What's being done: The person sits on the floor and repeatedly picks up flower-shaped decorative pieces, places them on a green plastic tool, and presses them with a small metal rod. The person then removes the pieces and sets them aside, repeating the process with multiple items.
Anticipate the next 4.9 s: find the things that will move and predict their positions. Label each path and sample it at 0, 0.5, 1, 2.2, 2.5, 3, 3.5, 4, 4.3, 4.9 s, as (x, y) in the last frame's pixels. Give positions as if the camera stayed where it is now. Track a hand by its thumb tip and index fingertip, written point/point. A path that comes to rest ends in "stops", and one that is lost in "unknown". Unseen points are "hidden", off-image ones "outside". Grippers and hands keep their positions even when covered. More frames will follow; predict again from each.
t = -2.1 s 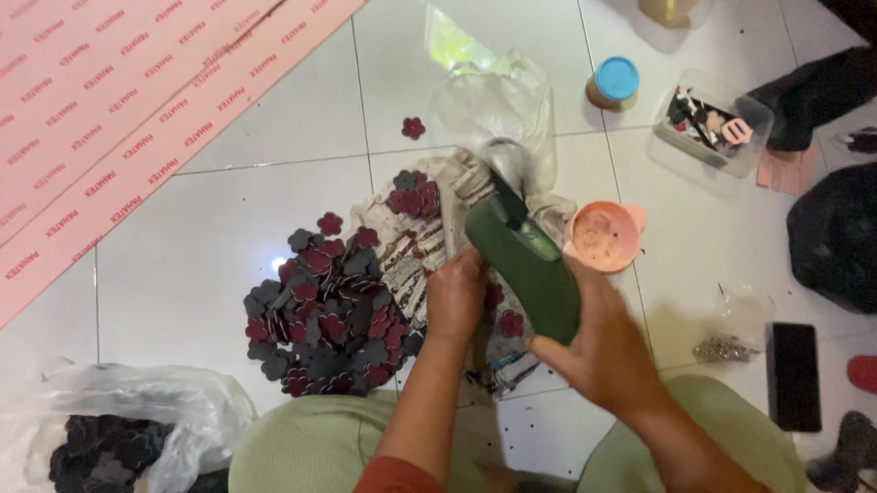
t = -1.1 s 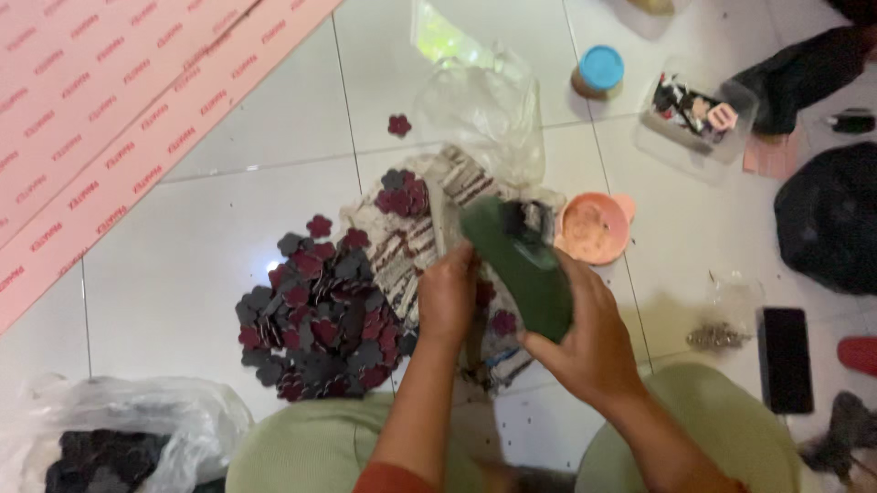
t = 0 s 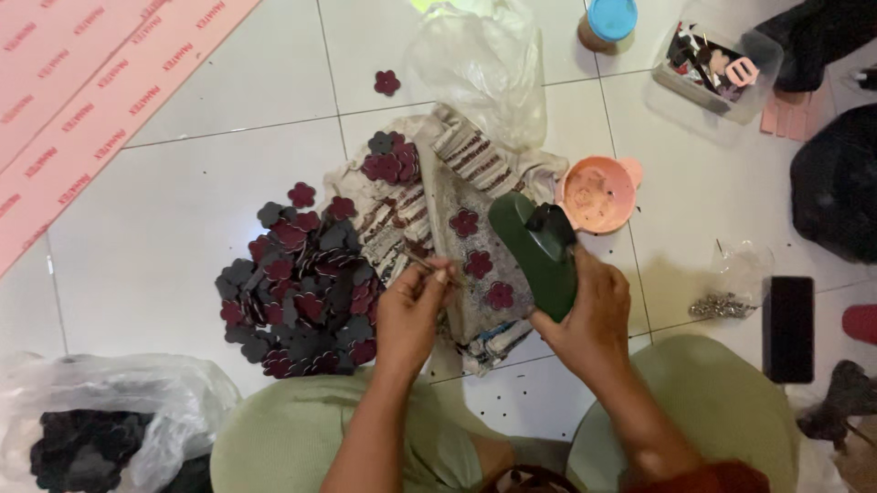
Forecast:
small metal punch rod: (430, 267) (407, 228) (428, 238) (432, 242) (432, 241) (433, 241) (429, 240) (429, 239) (408, 220) (439, 242)
left hand: (439, 274)/(445, 265) (412, 235)/(423, 233) (450, 267)/(439, 253) (459, 271)/(439, 266) (461, 271)/(439, 265) (460, 271)/(437, 267) (456, 270)/(435, 266) (451, 265)/(433, 265) (423, 229)/(439, 228) (453, 251)/(459, 240)
right hand: (535, 314)/(579, 248) (503, 298)/(500, 280) (486, 280)/(492, 266) (471, 265)/(474, 253) (475, 263)/(479, 255) (478, 267)/(482, 256) (480, 261)/(480, 250) (480, 269)/(485, 249) (485, 266)/(485, 242) (529, 308)/(536, 286)

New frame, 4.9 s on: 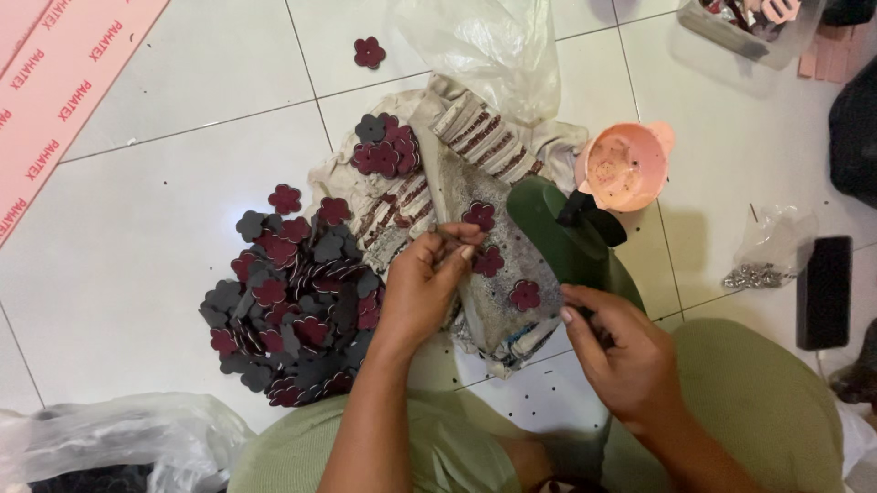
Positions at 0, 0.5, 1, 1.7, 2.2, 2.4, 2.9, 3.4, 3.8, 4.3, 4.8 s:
green plastic shoe last with black strap: (571, 251) (571, 251) (571, 251) (571, 251) (571, 251) (569, 251) (741, 449) (784, 483) (587, 317) (561, 319) (599, 285)
small metal punch rod: (452, 242) (455, 242) (456, 243) (482, 252) (500, 259) (498, 267) (496, 265) (495, 263) (493, 262) (368, 215) (495, 268)
left hand: (469, 252)/(475, 239) (471, 252)/(476, 249) (474, 256)/(483, 247) (489, 263)/(497, 241) (500, 270)/(513, 245) (500, 271)/(512, 253) (493, 277)/(504, 260) (495, 276)/(511, 253) (489, 272)/(500, 247) (394, 211)/(409, 202) (513, 282)/(522, 270)
right hand: (565, 315)/(572, 289) (567, 310)/(574, 284) (567, 310)/(573, 284) (570, 310)/(576, 287) (556, 319)/(616, 243) (566, 325)/(611, 247) (587, 384)/(647, 287) (632, 404)/(746, 310) (585, 395)/(644, 309) (573, 390)/(616, 306) (587, 357)/(617, 295)

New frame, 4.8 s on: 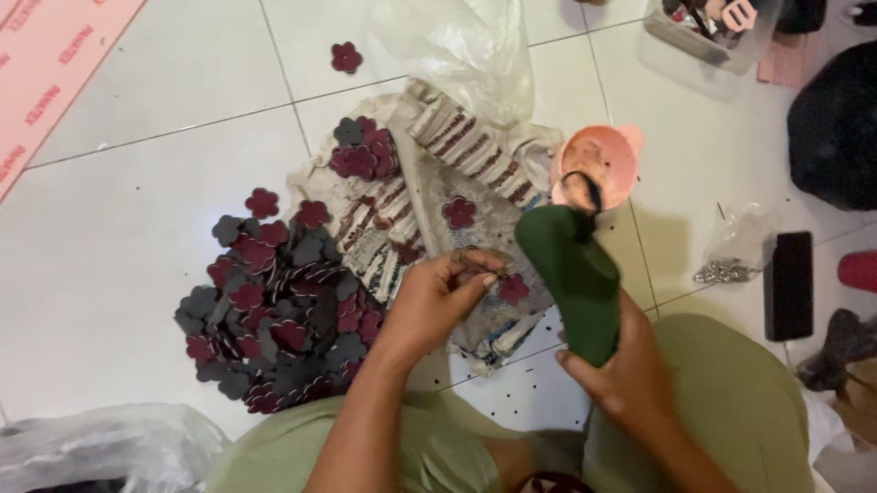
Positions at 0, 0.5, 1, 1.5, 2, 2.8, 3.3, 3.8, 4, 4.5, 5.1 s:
green plastic shoe last with black strap: (573, 281) (566, 278) (564, 277) (635, 286) (578, 310) (601, 286) (560, 252) (551, 240) stops
small metal punch rod: (473, 267) (481, 272) (487, 275) hidden hidden hidden (476, 262) (480, 272) (430, 236) (323, 223) (261, 228)
maroon flower piece: (513, 288) (513, 288) (513, 288) (513, 288) (513, 288) (513, 288) (513, 288) (518, 289) (513, 285) (471, 261) (469, 254)
left hand: (491, 281)/(500, 269) (499, 284)/(504, 275) (504, 288)/(508, 279) (515, 298)/(525, 279) (502, 297)/(498, 299) (518, 297)/(518, 285) (489, 271)/(488, 281) (500, 288)/(503, 289) (449, 241)/(452, 241) (336, 214)/(345, 202) (263, 219)/(270, 206)
right hand: (564, 353)/(592, 292) (558, 352)/(608, 279) (557, 351)/(612, 279) (598, 382)/(646, 332) (579, 388)/(640, 304) (584, 368)/(636, 291) (546, 320)/(610, 250) (531, 296)/(542, 281) (529, 291)/(538, 274) (468, 274)/(469, 243) (470, 252)/(471, 229)

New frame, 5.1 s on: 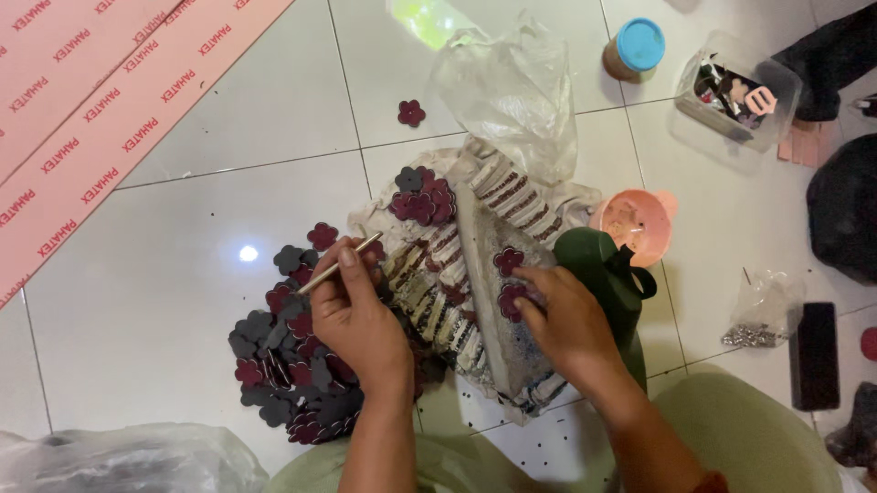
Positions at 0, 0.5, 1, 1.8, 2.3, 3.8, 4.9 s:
small metal punch rod: (338, 263) (346, 261) (347, 260) (271, 273) (226, 287) (248, 283) (319, 251)
maroon flower piece: (513, 300) (516, 307) (506, 289) (489, 258) hidden hidden hidden
maroon flower piece: (511, 304) (513, 310) (504, 291) (489, 260) hidden hidden hidden
maroon flower piece: (508, 260) (508, 260) (508, 260) (488, 263) hidden hidden hidden
left hand: (344, 255)/(347, 243) (352, 253)/(356, 242) (355, 253)/(358, 241) (270, 269)/(282, 249) (223, 290)/(223, 263) (239, 285)/(249, 260) (319, 248)/(325, 228)
right hand: (519, 299)/(521, 277) (529, 323)/(529, 298) (531, 326)/(536, 309) (490, 276)/(499, 250) (420, 269)/(420, 249) (373, 190)/(397, 138) (472, 304)/(470, 286)

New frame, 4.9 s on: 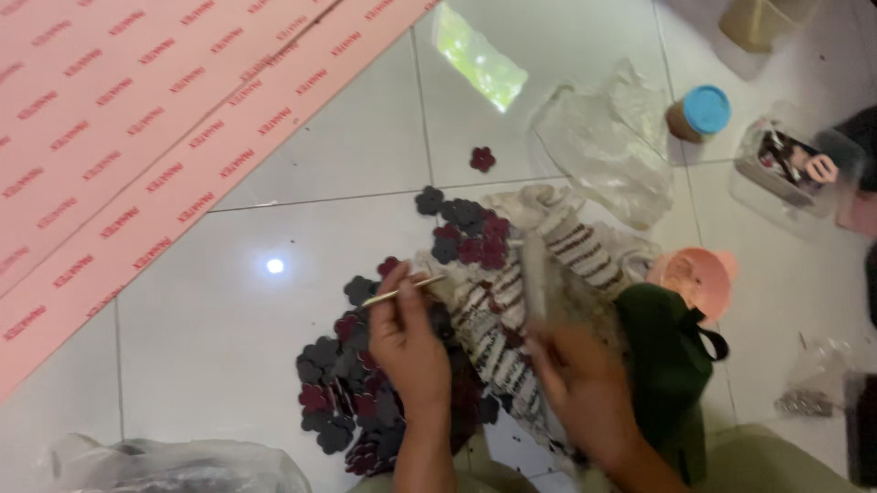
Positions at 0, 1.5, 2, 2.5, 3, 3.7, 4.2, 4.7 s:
green plastic shoe last with black strap: (663, 364) (686, 361) (680, 360) outside (661, 406) (686, 402) outside (650, 373)
small metal punch rod: (403, 289) (540, 338) (579, 356) hidden hidden hidden hidden (587, 345)
left hand: (405, 287)/(408, 266) (558, 344)/(559, 331) (590, 360)/(594, 348) (586, 364)/(596, 346) (578, 364)/(582, 347) (588, 360)/(594, 341) (590, 360)/(597, 340) (589, 354)/(587, 334)
right hand: (540, 351)/(539, 333) (651, 410)/(708, 361) (633, 420)/(708, 363) outside (657, 491)/(704, 393) (667, 480)/(734, 399) outside/(784, 408) (631, 424)/(698, 368)

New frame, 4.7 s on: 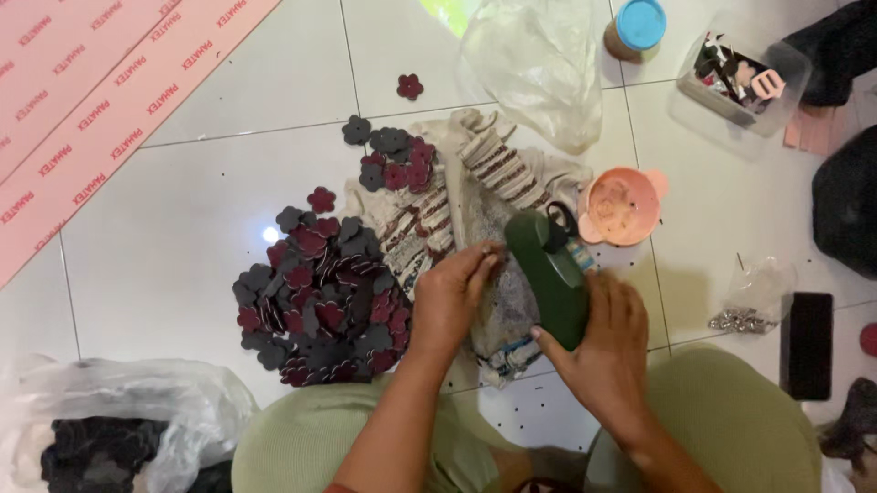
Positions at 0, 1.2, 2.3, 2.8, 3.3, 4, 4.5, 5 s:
green plastic shoe last with black strap: (550, 278) (561, 276) (561, 276) (561, 276) (548, 266) (548, 266) (553, 272) (588, 309)
small metal punch rod: (491, 255) (310, 208) (419, 211) (454, 246) (463, 250) (471, 247) (506, 262) hidden
left hand: (492, 262)/(491, 245) (302, 206)/(304, 193) (422, 213)/(429, 209) (467, 253)/(475, 244) (471, 252)/(479, 248) (480, 257)/(486, 247) (498, 278)/(511, 261) (490, 286)/(497, 277)
right hand: (540, 330)/(595, 272) (464, 241)/(470, 218) (502, 274)/(506, 255) (511, 286)/(515, 257) (549, 309)/(592, 263) (549, 307)/(591, 262) (545, 324)/(595, 268) (550, 360)/(600, 274)

